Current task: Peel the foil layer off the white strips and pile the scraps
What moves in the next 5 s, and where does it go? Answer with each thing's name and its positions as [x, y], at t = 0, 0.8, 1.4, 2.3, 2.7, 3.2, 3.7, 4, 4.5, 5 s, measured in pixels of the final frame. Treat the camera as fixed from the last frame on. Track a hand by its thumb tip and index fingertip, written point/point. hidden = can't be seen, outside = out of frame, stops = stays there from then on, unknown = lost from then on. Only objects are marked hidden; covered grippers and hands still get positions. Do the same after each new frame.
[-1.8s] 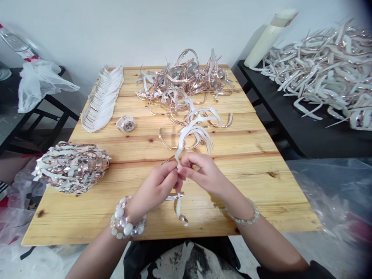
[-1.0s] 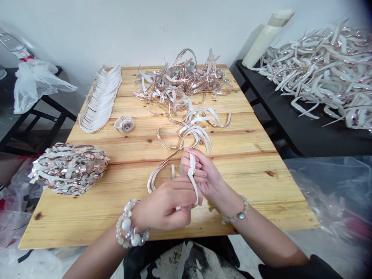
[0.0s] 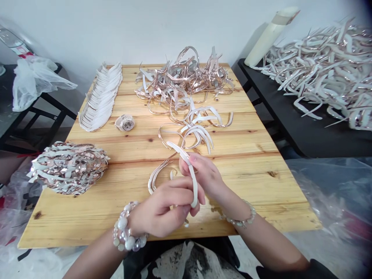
white foil-backed strip: [187, 160] [213, 165] [199, 152] [205, 168] [210, 174] [221, 165] [216, 163] [205, 148] [194, 157] [213, 139]
left hand: [195, 206]/[192, 224] [162, 207]/[167, 220] [188, 171]/[189, 181] [205, 200]/[209, 208] [220, 227]/[215, 233] [213, 227]/[210, 230] [200, 183]/[198, 180] [183, 172]/[184, 174] [176, 166]/[177, 169] [175, 161]/[178, 165]
right hand: [186, 155]/[186, 173] [219, 131]/[228, 141] [205, 156]/[185, 162] [206, 134]/[204, 153] [204, 135]/[206, 151] [225, 124]/[226, 143] [232, 125]/[226, 154] [223, 135]/[201, 150] [188, 150]/[181, 156] [186, 152]/[181, 154]

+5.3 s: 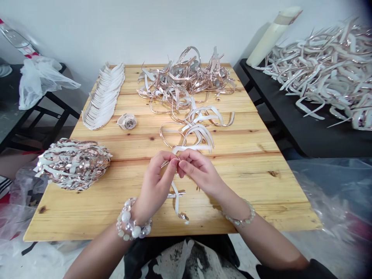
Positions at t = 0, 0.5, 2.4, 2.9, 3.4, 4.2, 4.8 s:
white foil-backed strip: [189, 149] [191, 163] [210, 145] [209, 145] [210, 151] [195, 142] [185, 150]
left hand: [176, 159]/[179, 166] [180, 160]/[182, 166] [74, 163]/[58, 143] unknown
right hand: [180, 159]/[181, 168] [194, 157]/[191, 171] [225, 131]/[231, 141] [222, 131]/[228, 142] [222, 132]/[226, 146] [187, 154]/[187, 165] [181, 165]/[182, 173]

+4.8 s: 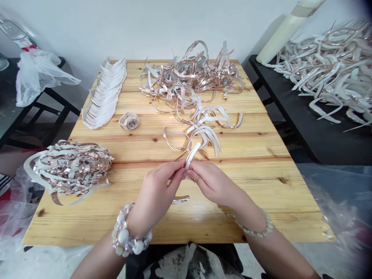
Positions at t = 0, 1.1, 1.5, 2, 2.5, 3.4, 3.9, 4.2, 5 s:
white foil-backed strip: [191, 155] [190, 165] [177, 181] [161, 188] hidden hidden hidden hidden hidden
white foil-backed strip: hidden hidden hidden hidden [194, 143] [170, 162] [198, 187] [210, 201] [218, 201]
left hand: [182, 171]/[187, 163] [170, 159]/[176, 164] [160, 154]/[160, 165] [137, 145]/[141, 145] [73, 143]/[105, 134] [160, 149]/[149, 140] [182, 163]/[188, 166] [179, 170]/[182, 173] [181, 178]/[183, 182]
right hand: [187, 172]/[188, 181] [189, 171]/[198, 183] [179, 171]/[182, 184] [172, 182]/[168, 186] [187, 160]/[184, 162] [184, 182]/[183, 189] [182, 172]/[182, 160] [185, 169]/[180, 171] [190, 172]/[185, 179]

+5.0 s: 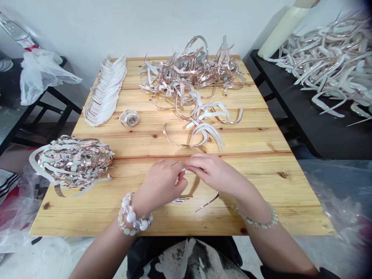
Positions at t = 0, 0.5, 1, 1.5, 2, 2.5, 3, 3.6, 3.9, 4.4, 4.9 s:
white foil-backed strip: [216, 194] [220, 195] [216, 197] [221, 201] [222, 196] [184, 198] [194, 197] [191, 163] [187, 162] [192, 164] [188, 169]
left hand: [180, 173]/[182, 176] [177, 171]/[183, 176] [180, 163]/[181, 164] [176, 164]/[177, 168] [180, 168]/[185, 172] [182, 160]/[182, 165] [188, 165]/[188, 167] [189, 168]/[194, 161] [180, 160]/[184, 163] [176, 158]/[192, 158] [191, 167]/[206, 175]
right hand: [188, 166]/[184, 174] [190, 168]/[189, 177] [188, 162]/[185, 170] [188, 166]/[186, 176] [189, 165]/[184, 171] [183, 164]/[185, 162] [190, 161]/[187, 167] [192, 165]/[190, 169] [198, 161]/[195, 169] [215, 161]/[218, 171] [217, 164]/[221, 174]

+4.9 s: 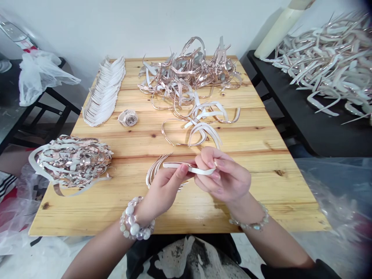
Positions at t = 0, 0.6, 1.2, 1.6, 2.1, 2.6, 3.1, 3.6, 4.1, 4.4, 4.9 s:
white foil-backed strip: [186, 167] [179, 160] [171, 159] [169, 157] [166, 155] [170, 155] [161, 152] [165, 153] [136, 146] [135, 144] [134, 139]
peeled foil ribbon: [205, 171] [229, 167] [207, 165] [193, 164] [201, 171] [203, 167] [216, 160] [206, 158] [242, 142] [198, 166] [33, 169]
left hand: [188, 165]/[204, 173] [171, 153]/[188, 157] [173, 165]/[186, 151] [174, 156]/[186, 152] [177, 162]/[190, 152] [182, 160]/[193, 159] [161, 148]/[169, 143] [177, 155]/[181, 151] [154, 150]/[153, 144] [150, 145]/[152, 141] [145, 138]/[146, 136]
right hand: [214, 161]/[218, 171] [263, 152]/[257, 167] [187, 162]/[188, 168] [195, 166]/[201, 176] [208, 175]/[217, 183] [219, 170]/[225, 177] [247, 158]/[246, 163] [227, 147]/[232, 157] [249, 122]/[253, 138] [220, 137]/[213, 156] [42, 170]/[31, 172]

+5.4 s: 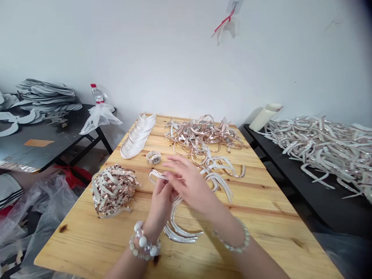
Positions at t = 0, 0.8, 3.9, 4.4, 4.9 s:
white foil-backed strip: [160, 176] [182, 187] hidden [198, 175] [215, 178]
left hand: [175, 177]/[175, 176] [186, 182]/[184, 190] unknown
right hand: [165, 175]/[158, 167] [189, 192]/[192, 197] [147, 183]/[140, 174] [195, 179]/[201, 194] [209, 179]/[210, 190]

